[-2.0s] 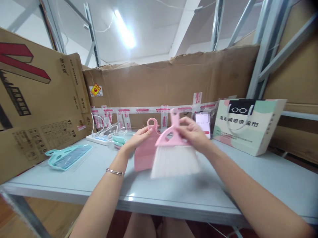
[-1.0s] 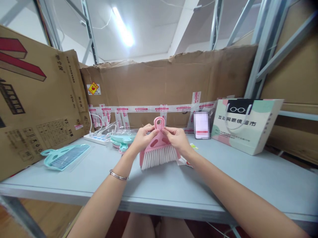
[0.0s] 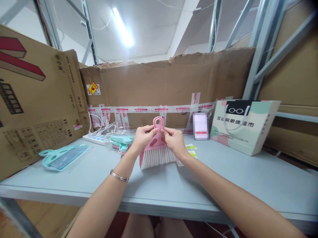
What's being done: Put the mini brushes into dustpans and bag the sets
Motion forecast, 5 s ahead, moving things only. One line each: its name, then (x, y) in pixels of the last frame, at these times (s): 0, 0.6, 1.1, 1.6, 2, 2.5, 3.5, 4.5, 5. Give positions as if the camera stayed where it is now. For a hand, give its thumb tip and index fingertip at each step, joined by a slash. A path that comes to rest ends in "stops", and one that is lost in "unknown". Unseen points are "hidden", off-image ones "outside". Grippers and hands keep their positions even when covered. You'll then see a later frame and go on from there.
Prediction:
pink mini brush: (158, 147) (152, 146) (169, 139) (157, 148) (156, 148) (157, 147) (154, 144) (152, 130) (158, 127)
pink dustpan: (156, 145) (149, 144) (148, 147) (146, 147) (153, 146) (157, 145) (154, 143) (152, 134) (158, 133)
yellow-green label card: hidden (188, 158) (188, 158) hidden hidden hidden (191, 159) (163, 137) (162, 139)
left hand: (159, 130)/(161, 128) (156, 129)/(155, 128) (150, 127)/(150, 128) (155, 129)/(157, 128) (157, 129)/(158, 130) (158, 130)/(160, 130) (152, 129)/(151, 125) (147, 125)/(146, 127) (150, 124)/(149, 125)
right hand: (161, 130)/(156, 129) (152, 144)/(156, 141) (174, 124)/(166, 131) (158, 137)/(162, 135) (157, 134)/(162, 134) (158, 129)/(155, 134) (185, 159)/(187, 154) (160, 137)/(162, 138) (160, 137)/(160, 135)

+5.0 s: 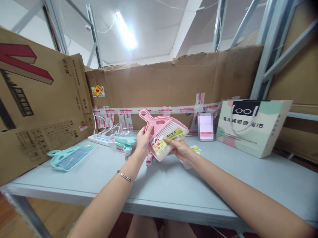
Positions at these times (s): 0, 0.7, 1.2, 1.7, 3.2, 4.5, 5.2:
pink mini brush: (162, 128) (179, 121) (180, 120) (175, 129) (171, 124) (165, 128) (167, 120)
pink dustpan: (162, 134) (178, 125) (180, 125) (175, 133) (171, 129) (165, 131) (167, 123)
yellow-green label card: (166, 140) (182, 132) (184, 131) (184, 136) (177, 137) (166, 131) (169, 124)
clear plastic bag: hidden (138, 136) (140, 124) (130, 126) (169, 114) (165, 133) (168, 128)
left hand: (154, 125)/(153, 126) (146, 137)/(141, 131) (128, 121)/(127, 118) (118, 120)/(115, 118) (170, 134)/(163, 130) (154, 133)/(152, 134) (153, 131)/(150, 119)
right hand: (164, 138)/(164, 136) (178, 130)/(182, 127) (179, 129)/(183, 125) (180, 135)/(177, 130) (171, 133)/(174, 129) (175, 137)/(176, 133) (179, 127)/(184, 134)

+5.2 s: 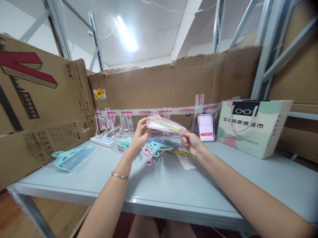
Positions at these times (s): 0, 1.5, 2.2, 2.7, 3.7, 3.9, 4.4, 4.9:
pink mini brush: (165, 122) (164, 126) (189, 133) (217, 150) (225, 151) stops
pink dustpan: (165, 124) (162, 128) (188, 138) (217, 155) (225, 154) stops
yellow-green label card: (168, 126) (161, 135) (192, 139) (221, 155) (229, 156) stops
clear plastic bag: (165, 129) (164, 131) (191, 141) (226, 162) (238, 161) stops
teal mini brush: (161, 145) (161, 145) (161, 145) (162, 145) (182, 123) (180, 126) (176, 132) (160, 151)
teal dustpan: (125, 142) (125, 142) (125, 142) (125, 142) (132, 139) (133, 142) (142, 129) (144, 161)
right hand: (178, 128)/(183, 135) (177, 142)/(174, 132) (196, 131)/(200, 134) (220, 139)/(229, 137) (190, 124)/(189, 124) (188, 126)/(188, 126) (183, 128)/(183, 127) (166, 140)/(166, 134)

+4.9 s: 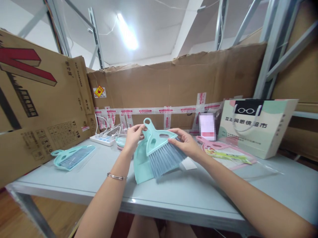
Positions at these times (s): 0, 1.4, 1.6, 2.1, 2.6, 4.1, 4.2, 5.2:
teal mini brush: (161, 151) (166, 160) (168, 161) (164, 148) (157, 137) (162, 139) (162, 139) (163, 128)
teal dustpan: (145, 161) (167, 165) (170, 165) (165, 151) (159, 140) (163, 141) (163, 141) (165, 135)
yellow-green label card: (186, 153) (186, 153) (186, 153) (186, 153) (180, 152) (177, 154) (179, 158) (168, 138)
left hand: (147, 125)/(146, 127) (164, 138)/(166, 134) (167, 140)/(169, 137) (157, 134)/(157, 133) (146, 126)/(151, 129) unknown
right hand: (168, 139)/(167, 133) (165, 141)/(162, 143) (166, 142)/(164, 143) (176, 133)/(176, 136) (182, 161)/(185, 152) (175, 148)/(178, 149) (173, 152)/(176, 152) (170, 139)/(168, 135)

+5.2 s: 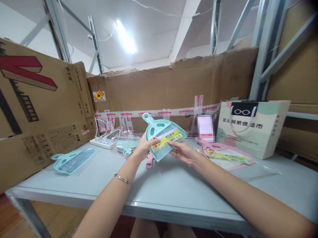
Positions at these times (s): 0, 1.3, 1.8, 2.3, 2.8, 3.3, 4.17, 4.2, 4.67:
teal mini brush: (161, 131) (166, 132) (164, 137) (167, 131) (167, 130) (164, 134) (162, 135) (162, 135) (165, 128)
yellow-green label card: (166, 141) (173, 137) (171, 138) (173, 136) (171, 135) (168, 140) (163, 138) (163, 137) (167, 132)
clear plastic bag: (128, 141) (134, 140) (152, 132) (158, 129) (164, 128) (163, 133) (162, 140) (162, 140) (166, 135)
left hand: (161, 138)/(158, 132) (137, 143)/(136, 144) (148, 137)/(149, 139) (160, 140)/(161, 142) (155, 132)/(152, 131) (160, 142)/(158, 136) (159, 141)/(156, 138) (159, 141)/(156, 138) (154, 139)/(149, 125)
right hand: (169, 141)/(167, 137) (175, 140)/(174, 136) (173, 143)/(171, 141) (174, 140)/(173, 137) (173, 139)/(173, 135) (176, 139)/(176, 139) (176, 143)/(176, 141) (176, 143)/(176, 141) (179, 139)/(180, 137)

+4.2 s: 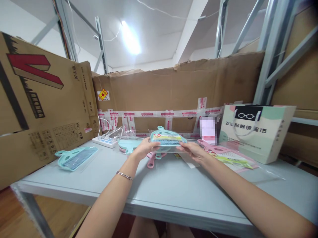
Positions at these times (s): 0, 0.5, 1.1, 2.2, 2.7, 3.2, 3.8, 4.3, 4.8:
teal mini brush: (166, 136) (170, 128) (169, 126) hidden (224, 152) (227, 152) stops
teal dustpan: (167, 139) (171, 133) (169, 130) hidden (226, 157) (230, 156) stops
yellow-green label card: (167, 138) (172, 132) (169, 137) hidden (232, 158) (237, 158) stops
clear plastic bag: (166, 141) (171, 136) (169, 131) hidden (231, 160) (237, 161) stops
teal dustpan: (129, 145) (129, 145) (129, 145) (129, 145) (128, 145) (143, 146) (176, 149) (166, 138) (152, 130)
left hand: (162, 142)/(159, 139) (158, 140)/(152, 126) (159, 138)/(151, 123) (145, 133)/(147, 133) (146, 148)/(146, 145) unknown
right hand: (178, 144)/(178, 143) (181, 140)/(183, 139) (175, 143)/(179, 134) unknown

